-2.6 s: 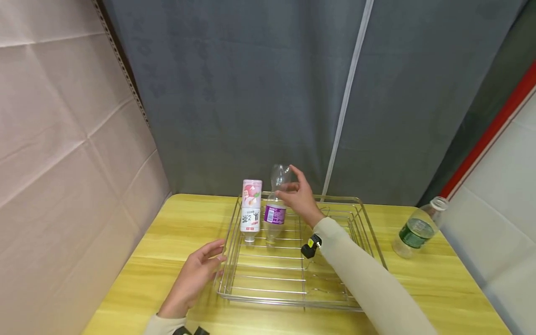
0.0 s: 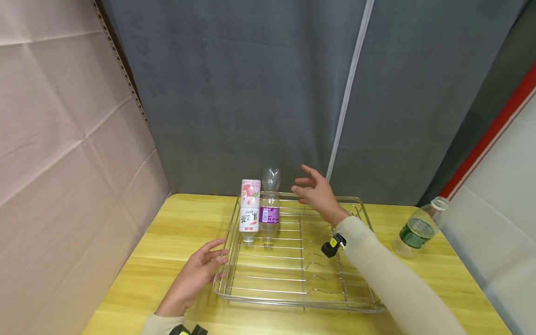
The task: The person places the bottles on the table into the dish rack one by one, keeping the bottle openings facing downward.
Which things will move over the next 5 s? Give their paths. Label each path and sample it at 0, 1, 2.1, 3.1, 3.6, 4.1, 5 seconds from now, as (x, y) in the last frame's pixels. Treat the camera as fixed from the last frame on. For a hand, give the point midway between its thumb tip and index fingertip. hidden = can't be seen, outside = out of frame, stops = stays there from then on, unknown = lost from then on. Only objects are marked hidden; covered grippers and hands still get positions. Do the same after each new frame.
right hand: (298, 177) (359, 182) (453, 220) (440, 225) (426, 225) (427, 224) (426, 220)

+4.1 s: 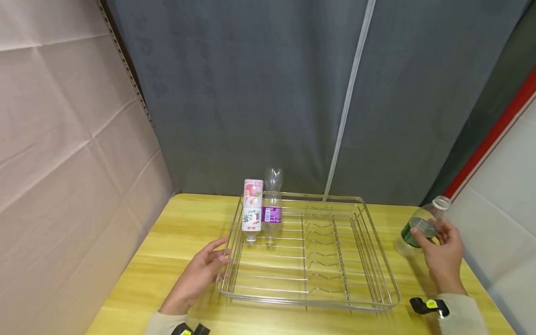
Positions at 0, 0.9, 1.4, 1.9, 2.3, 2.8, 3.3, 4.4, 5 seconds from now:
clear bottle with green label: (421, 227) (418, 222) (413, 217) (395, 213) (378, 213) (352, 223) (330, 237) (310, 253) (306, 246)
left hand: (225, 248) (220, 246) (215, 239) (225, 236) (238, 236) (257, 234) (273, 233) (301, 247) (294, 242)
right hand: (430, 224) (429, 219) (421, 213) (400, 210) (381, 212) (351, 221) (327, 239) (306, 257) (309, 249)

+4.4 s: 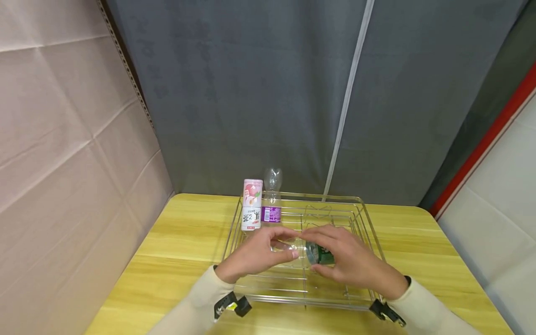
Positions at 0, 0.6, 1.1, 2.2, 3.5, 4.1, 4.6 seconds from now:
clear bottle with green label: (308, 251) (305, 244) (294, 231) (298, 228) (306, 229) (307, 212) (303, 202)
left hand: (300, 246) (293, 241) (275, 233) (278, 239) (281, 242) (260, 233) (238, 230)
right hand: (305, 256) (307, 248) (325, 225) (329, 218) (331, 211) (329, 190) (319, 181)

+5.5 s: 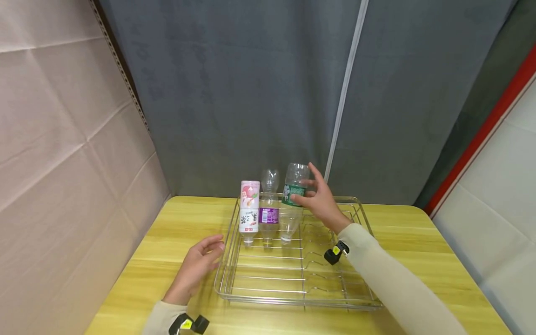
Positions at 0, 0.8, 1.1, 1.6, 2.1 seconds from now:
right hand: (301, 180) (295, 187) (293, 188) (294, 190) (297, 191)

